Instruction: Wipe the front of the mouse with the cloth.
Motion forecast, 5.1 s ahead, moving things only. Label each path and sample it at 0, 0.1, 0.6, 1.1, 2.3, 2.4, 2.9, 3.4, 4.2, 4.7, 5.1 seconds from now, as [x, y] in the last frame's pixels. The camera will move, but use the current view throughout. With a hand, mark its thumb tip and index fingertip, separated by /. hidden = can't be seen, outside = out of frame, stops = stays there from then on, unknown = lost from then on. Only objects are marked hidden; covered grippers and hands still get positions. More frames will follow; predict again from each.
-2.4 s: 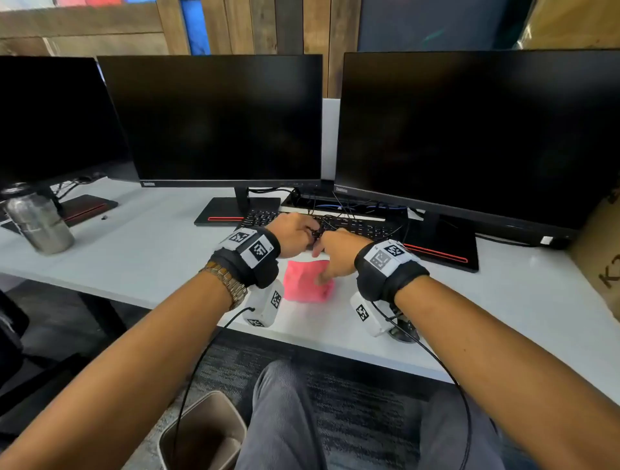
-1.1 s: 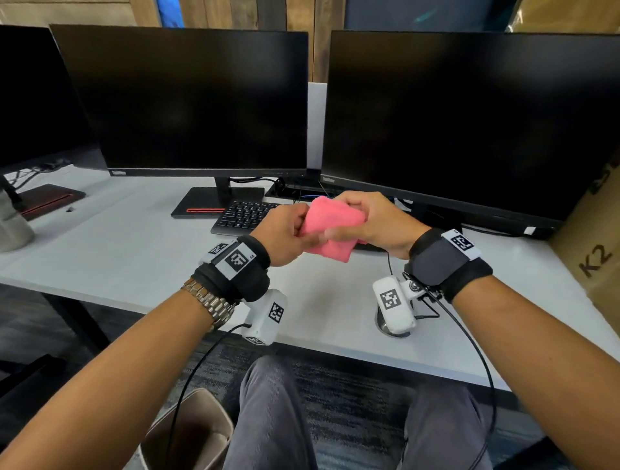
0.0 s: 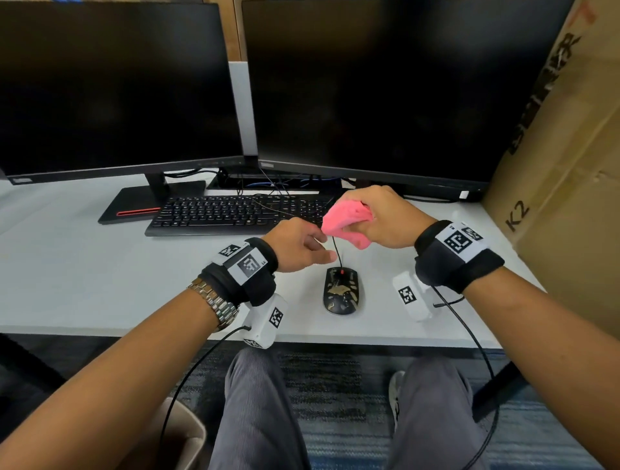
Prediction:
pink cloth: [347, 221] [353, 227] [368, 253] [363, 253] [365, 259] [367, 257] [364, 255] [365, 257] [361, 256] [357, 256] [364, 253]
left hand: [336, 258]/[326, 242] [341, 266]/[332, 242] [348, 317]/[337, 255] [347, 324]/[340, 261] [346, 324]/[335, 267] stops
right hand: [346, 229]/[335, 215] [360, 236]/[343, 226] [378, 260]/[373, 260] [367, 259]/[377, 260] [366, 264]/[366, 263] [369, 262]/[367, 258] [363, 263]/[367, 259] [366, 262]/[369, 264] [360, 265]/[361, 259] [363, 260]/[363, 260] [368, 259]/[364, 256]

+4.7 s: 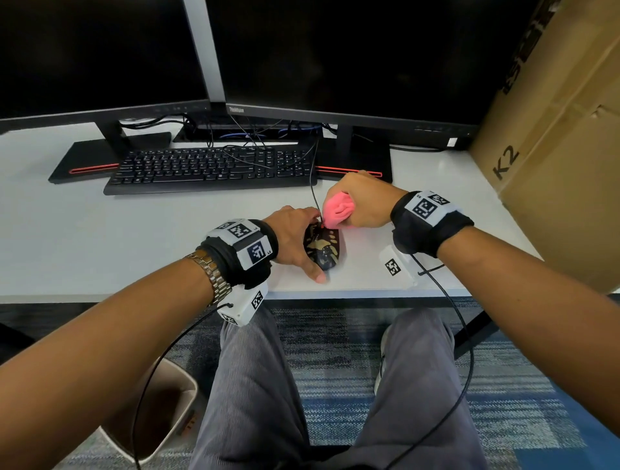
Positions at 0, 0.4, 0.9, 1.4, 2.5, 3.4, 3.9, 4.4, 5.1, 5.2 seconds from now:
pink cloth: [338, 209] [345, 207] [345, 208] [351, 210] [349, 214] [353, 226] [352, 227] [348, 229] [364, 225] [366, 225]
right hand: [344, 214]/[344, 214] [349, 213]/[345, 209] [348, 218]/[344, 214] [349, 222]/[348, 216] [344, 224]/[343, 220] [349, 231]/[345, 229] [351, 238]/[343, 236] [352, 236]/[334, 235] [354, 230]/[351, 222] [355, 230]/[351, 222]

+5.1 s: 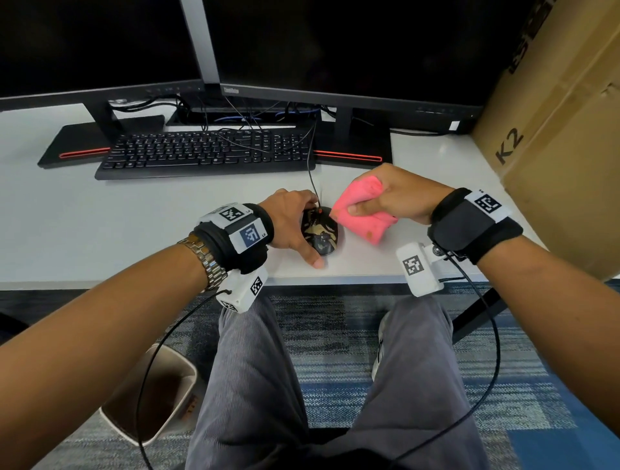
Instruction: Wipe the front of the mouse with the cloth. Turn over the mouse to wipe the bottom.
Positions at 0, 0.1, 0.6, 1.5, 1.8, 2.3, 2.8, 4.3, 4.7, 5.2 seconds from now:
pink cloth: [363, 209] [365, 210] [355, 213] [357, 210] [354, 211] [365, 202] [369, 203] [359, 177] [342, 188] [286, 171]
left hand: [323, 264]/[312, 208] [322, 264]/[312, 209] [324, 264]/[312, 209] [323, 264]/[311, 208] [323, 263]/[312, 206] [323, 264]/[312, 205] [324, 264]/[312, 207] [359, 189]/[342, 167] [340, 201]/[330, 180] [287, 189]/[277, 175]
right hand: [352, 215]/[349, 207] [354, 215]/[350, 207] [349, 220]/[336, 213] [350, 220]/[336, 211] [346, 224]/[334, 217] [353, 218]/[366, 203] [357, 217]/[366, 208] [362, 183]/[372, 163] [350, 199]/[347, 175] [324, 241]/[332, 170]

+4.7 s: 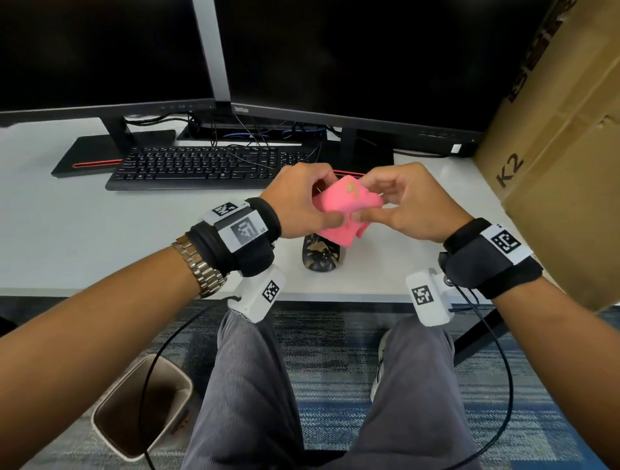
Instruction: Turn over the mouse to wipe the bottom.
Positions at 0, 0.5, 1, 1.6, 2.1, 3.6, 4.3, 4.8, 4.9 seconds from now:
pink cloth: [345, 207] [291, 188] [294, 192] [305, 195] [314, 201] [315, 203] [311, 194] [314, 200] [314, 201]
left hand: [343, 219]/[334, 199] [292, 206]/[282, 192] [305, 212]/[294, 196] [310, 210]/[310, 190] [313, 217]/[312, 203] [316, 223]/[313, 211] [313, 214]/[316, 198] [305, 220]/[314, 205] [305, 220]/[314, 206]
right hand: [352, 218]/[350, 194] [326, 258]/[336, 188] [319, 272]/[324, 189] [320, 272]/[327, 215] [317, 271]/[326, 233] stops

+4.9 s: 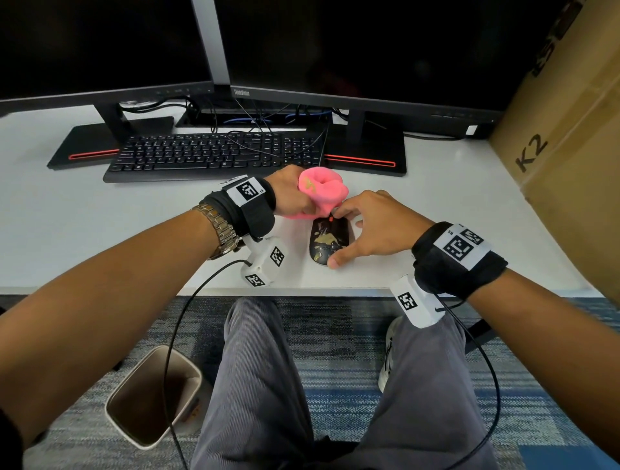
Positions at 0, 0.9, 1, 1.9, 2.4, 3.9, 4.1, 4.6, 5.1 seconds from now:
pink cloth: [322, 190] [320, 193] [320, 196] [318, 200] [315, 187] [322, 202] [322, 202] [311, 202] [313, 194]
left hand: [313, 211]/[321, 196] [327, 214]/[326, 194] [326, 217]/[322, 199] [318, 222]/[321, 199] [323, 209]/[319, 183] [317, 227]/[328, 202] [317, 227]/[323, 208] [312, 227]/[322, 195] [319, 221]/[325, 189]

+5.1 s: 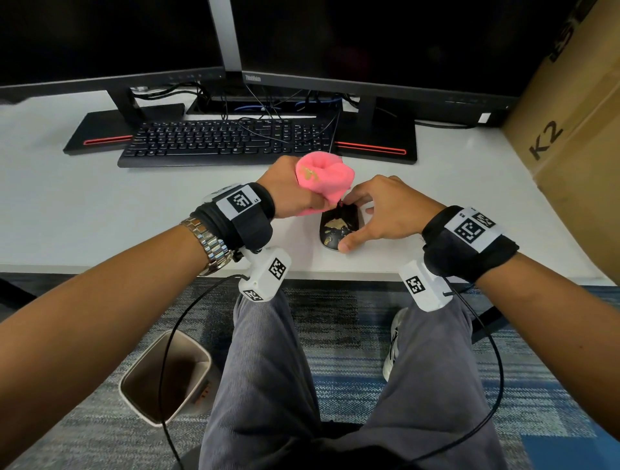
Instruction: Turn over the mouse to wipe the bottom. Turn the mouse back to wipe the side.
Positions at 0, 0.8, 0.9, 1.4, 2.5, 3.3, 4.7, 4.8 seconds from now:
pink cloth: [324, 178] [329, 191] [327, 185] [324, 195] [343, 179] [365, 187] [369, 182] [371, 183]
left hand: [330, 206]/[336, 174] [332, 218]/[338, 186] [331, 211]/[336, 181] [325, 220]/[337, 188] [353, 209]/[367, 174] [347, 178]/[351, 164] [349, 189]/[347, 173] [346, 196]/[347, 167]
right hand: [336, 247]/[342, 209] [336, 248]/[342, 215] [334, 248]/[339, 211] [337, 249]/[340, 213] [360, 168]/[345, 162] [350, 183]/[360, 173] [353, 201]/[356, 175] [358, 200]/[357, 177]

